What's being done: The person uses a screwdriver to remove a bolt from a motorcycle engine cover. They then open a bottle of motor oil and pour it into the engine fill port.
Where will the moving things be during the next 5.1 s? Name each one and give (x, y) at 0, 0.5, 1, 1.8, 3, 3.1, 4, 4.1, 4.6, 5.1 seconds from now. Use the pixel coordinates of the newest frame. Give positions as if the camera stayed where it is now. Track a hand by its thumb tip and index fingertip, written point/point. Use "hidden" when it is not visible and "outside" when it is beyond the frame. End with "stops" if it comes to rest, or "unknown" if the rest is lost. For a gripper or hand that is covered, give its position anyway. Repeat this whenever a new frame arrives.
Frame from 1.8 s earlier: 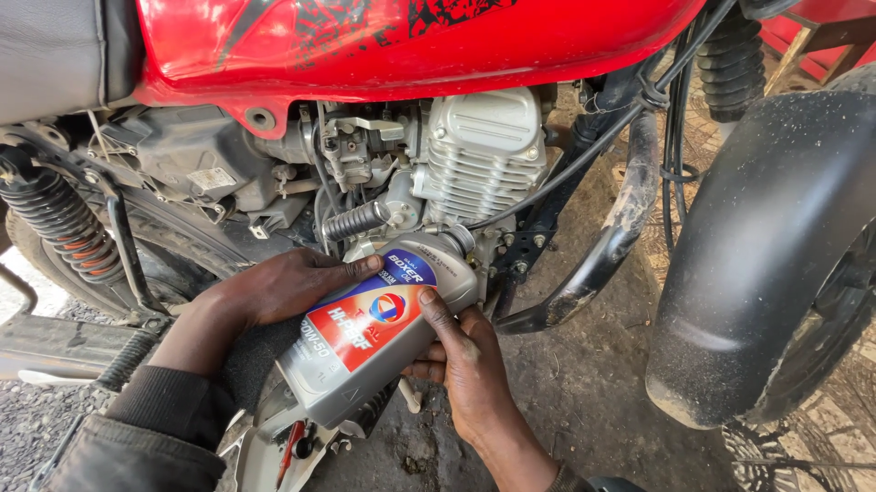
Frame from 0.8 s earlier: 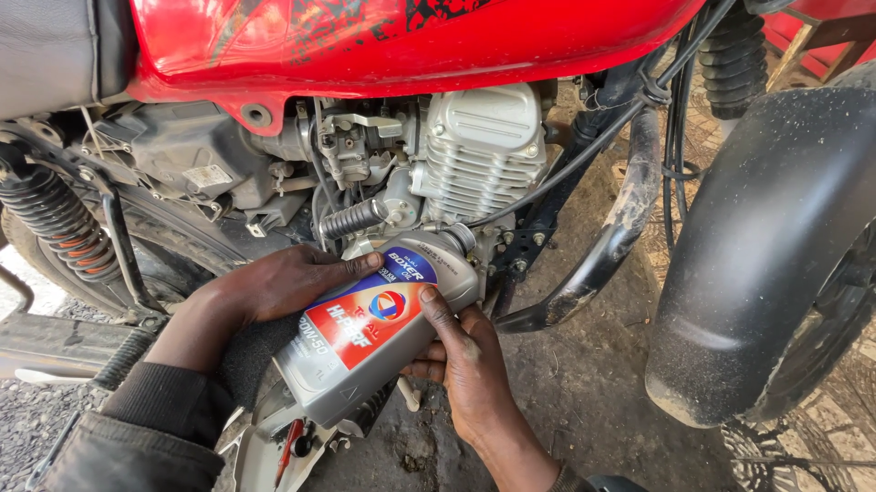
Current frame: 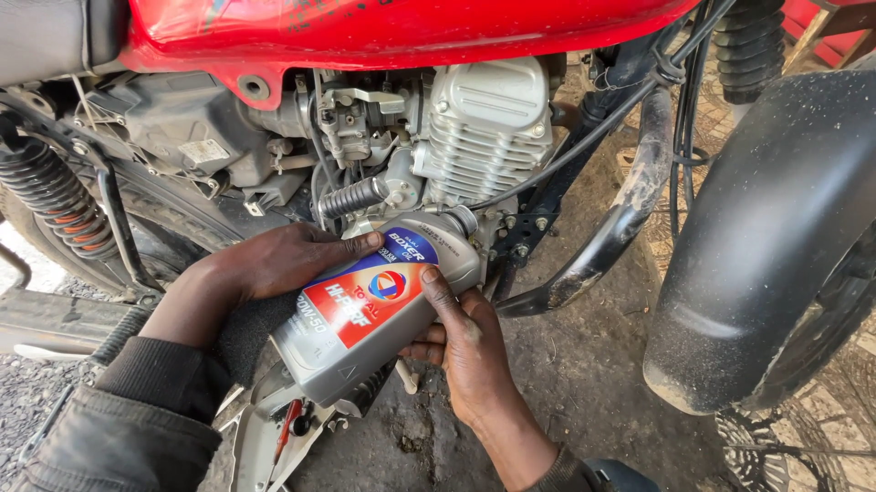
left hand: (356, 247)/(384, 241) (365, 240)/(375, 253) (378, 239)/(349, 277) (375, 231)/(349, 272) (383, 231)/(332, 285) (385, 230)/(332, 287) (385, 230)/(337, 282) (385, 230)/(337, 282) (385, 230)/(332, 284) (388, 232)/(340, 284)

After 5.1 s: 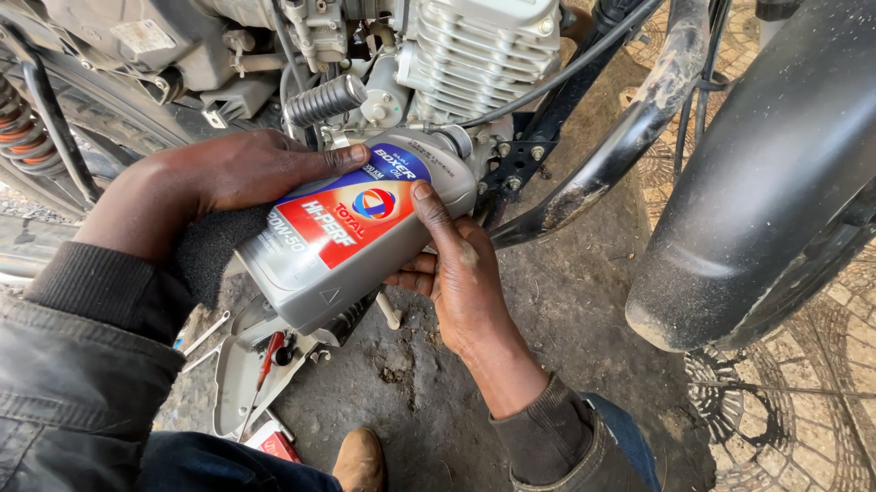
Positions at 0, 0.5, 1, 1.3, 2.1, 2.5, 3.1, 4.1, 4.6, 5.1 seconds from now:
silver motor oil bottle: (359, 223) (366, 238) (401, 333) (418, 376) (433, 389) (416, 392) (424, 370) (371, 262) (335, 227) (322, 221)
black cleaning rag: (211, 249) (227, 265) (333, 250) (466, 186) (428, 185) (481, 149) (442, 226) (341, 315) (279, 368) (225, 346)
left hand: (365, 151)/(313, 211) (363, 175)/(337, 204) (342, 190)/(372, 163) (455, 189)/(459, 179) (415, 200)/(439, 192) (458, 167)/(467, 150) (427, 222)/(455, 193) (351, 350)/(310, 288) (304, 323)/(262, 243) (268, 289)/(245, 227)
right hand: (423, 194)/(401, 202) (408, 207)/(424, 220) (423, 349)/(427, 275) (438, 388)/(434, 316) (451, 404)/(451, 328) (428, 412)/(429, 331) (446, 379)/(451, 304) (387, 254)/(419, 220) (381, 243)/(411, 191) (379, 237)/(368, 221)

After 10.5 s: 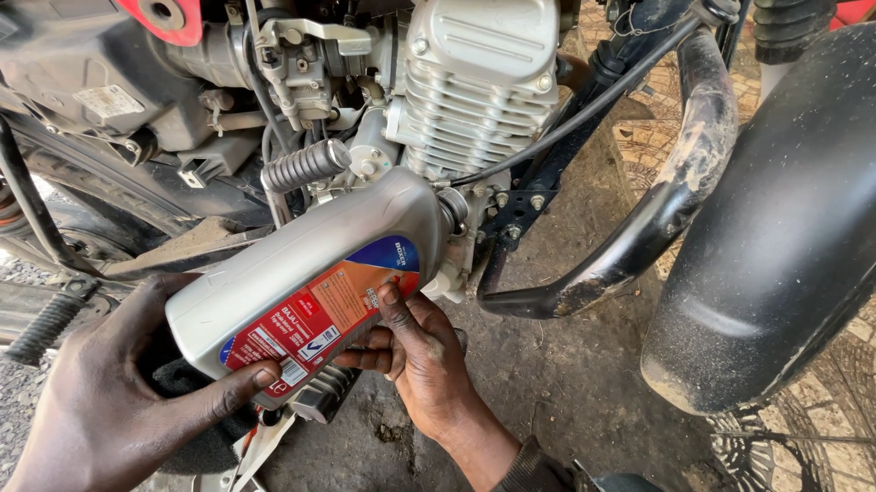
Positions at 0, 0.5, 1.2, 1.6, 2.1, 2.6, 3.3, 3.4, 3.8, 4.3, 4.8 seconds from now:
silver motor oil bottle: (312, 286) (315, 286) (317, 287) (318, 287) (319, 287) (324, 286) (326, 287) (326, 286) stops
black cleaning rag: (205, 430) (208, 432) (210, 433) (210, 434) (211, 433) (212, 430) (215, 423) (215, 422) (220, 415) stops
left hand: (263, 378)/(222, 281) (265, 378)/(226, 273) (270, 378)/(227, 271) (272, 376)/(226, 270) (275, 375)/(227, 270) (280, 370)/(230, 271) (280, 378)/(224, 273) (281, 377)/(223, 273) (286, 375)/(226, 269) stops
right hand: (387, 296)/(358, 287) (390, 294)/(361, 286) (395, 293)/(365, 286) (399, 290)/(367, 283) (400, 290)/(366, 284) (404, 289)/(366, 288) stops

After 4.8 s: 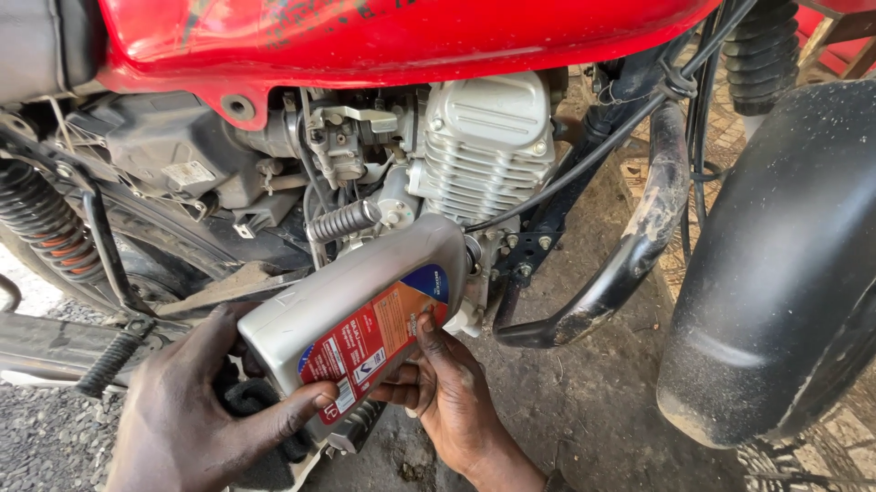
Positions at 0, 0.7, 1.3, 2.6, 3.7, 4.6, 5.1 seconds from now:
silver motor oil bottle: (359, 318) (365, 321) (370, 319) (373, 309) (373, 302) (379, 291) (383, 284)
black cleaning rag: (263, 435) (267, 438) (272, 433) (276, 425) (275, 418) (285, 404) (290, 397)
left hand: (322, 398)/(267, 306) (333, 392)/(280, 317) (338, 388)/(283, 318) (345, 378)/(260, 360) (346, 357)/(245, 359) (355, 331)/(277, 331) (358, 318)/(293, 303)
right hand: (426, 320)/(388, 318) (432, 322)/(387, 323) (435, 319)/(391, 318) (440, 316)/(394, 315) (442, 315)/(391, 308) (446, 310)/(398, 301) (446, 306)/(399, 298)

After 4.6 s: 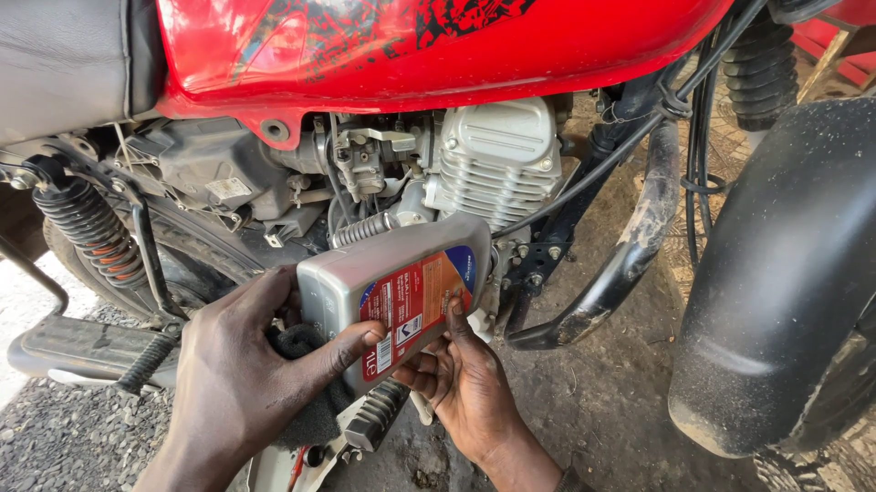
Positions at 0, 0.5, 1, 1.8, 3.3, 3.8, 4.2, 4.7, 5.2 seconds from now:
silver motor oil bottle: (394, 294) (398, 288) (399, 285) (404, 276) (414, 259) (415, 259) (416, 259) stops
black cleaning rag: (309, 394) (314, 386) (315, 384) (322, 375) (347, 350) (349, 349) (350, 350) (355, 349) (361, 359)
left hand: (372, 328)/(303, 327) (375, 316)/(318, 303) (374, 308)/(324, 292) (387, 289)/(316, 307) (410, 251)/(361, 242) (413, 252)/(361, 239) (416, 252)/(363, 241) (419, 252)/(360, 250) (433, 268)/(356, 255)
right hand: (457, 313)/(412, 305) (457, 309)/(413, 302) (458, 306)/(415, 307) (463, 301)/(420, 293) (474, 286)/(424, 283) (474, 287)/(424, 282) (474, 287)/(426, 281) (476, 286)/(428, 277) (472, 294)/(428, 280)

